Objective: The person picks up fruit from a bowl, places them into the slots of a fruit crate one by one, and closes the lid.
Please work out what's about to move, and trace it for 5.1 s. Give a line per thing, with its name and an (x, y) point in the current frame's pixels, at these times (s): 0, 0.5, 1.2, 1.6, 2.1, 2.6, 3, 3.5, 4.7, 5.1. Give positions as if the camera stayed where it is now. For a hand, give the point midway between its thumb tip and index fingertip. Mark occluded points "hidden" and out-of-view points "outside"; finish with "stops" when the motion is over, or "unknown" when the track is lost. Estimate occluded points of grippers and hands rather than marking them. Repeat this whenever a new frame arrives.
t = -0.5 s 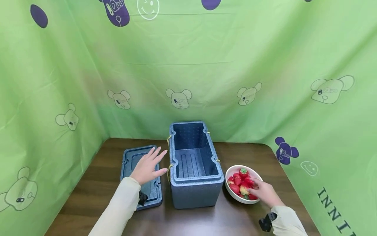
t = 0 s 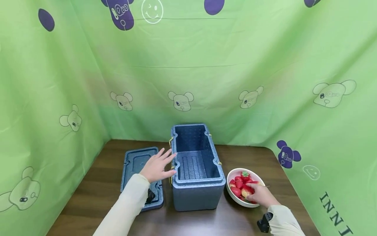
red strawberry with yellow-green top: (247, 191) (245, 191) (247, 189) (248, 181) (241, 162) (230, 149) (216, 137) (198, 133) (184, 149) (184, 151)
right hand: (254, 192) (251, 193) (256, 191) (259, 182) (253, 164) (241, 149) (227, 137) (209, 134) (194, 149) (193, 152)

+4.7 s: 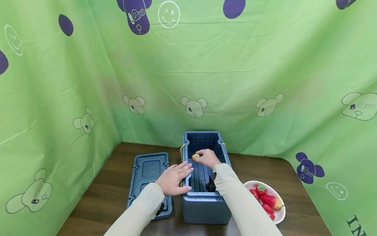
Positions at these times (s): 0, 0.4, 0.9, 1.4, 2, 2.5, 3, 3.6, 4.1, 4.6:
red strawberry with yellow-green top: (196, 157) (196, 160) (196, 161) (195, 162) (196, 165) (196, 168) (197, 180) stops

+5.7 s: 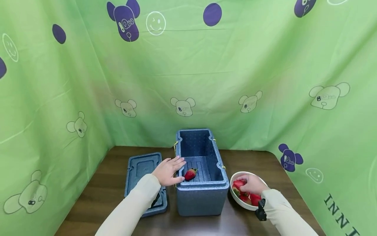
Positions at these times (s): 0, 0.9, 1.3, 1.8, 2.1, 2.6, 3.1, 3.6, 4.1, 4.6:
small red strawberry: (239, 184) (242, 155) (231, 148) (216, 145) (206, 147) (196, 148) (190, 153) (189, 156) (188, 159) (188, 162)
right hand: (247, 187) (251, 157) (240, 149) (225, 146) (216, 148) (205, 149) (201, 154) (199, 157) (198, 161) (196, 163)

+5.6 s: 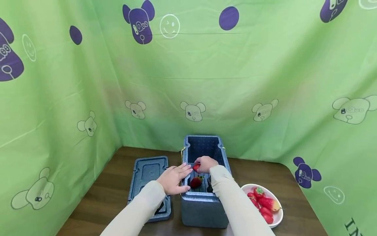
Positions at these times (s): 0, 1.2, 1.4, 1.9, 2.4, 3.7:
small red strawberry: (196, 167) (214, 189) stops
red strawberry with yellow top: (270, 204) (270, 204) (270, 204) (270, 204) (267, 205) (259, 175)
right hand: (206, 168) (266, 177) (273, 188) (280, 202) (281, 206) (273, 175)

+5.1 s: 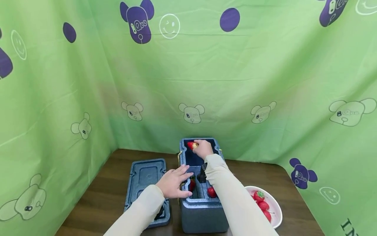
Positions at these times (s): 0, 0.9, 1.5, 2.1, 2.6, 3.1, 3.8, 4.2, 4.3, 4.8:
red strawberry with yellow top: (192, 146) (191, 169) stops
red strawberry with pale top: hidden hidden (252, 215) (252, 215) (252, 215) (252, 215) (252, 211) (256, 201) (257, 198) (258, 182)
right hand: (204, 146) (202, 153) (254, 162) (264, 197) (259, 213) (259, 215) (261, 212) (266, 201) (266, 197) (268, 181)

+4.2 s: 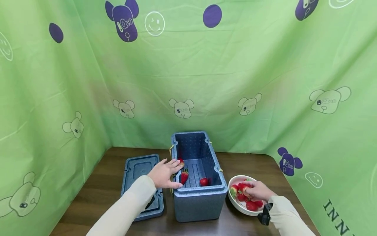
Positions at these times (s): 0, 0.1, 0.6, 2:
red strawberry with pale top: (243, 188) (244, 185) (245, 170) hidden
right hand: (254, 188) (254, 185) (255, 170) unknown

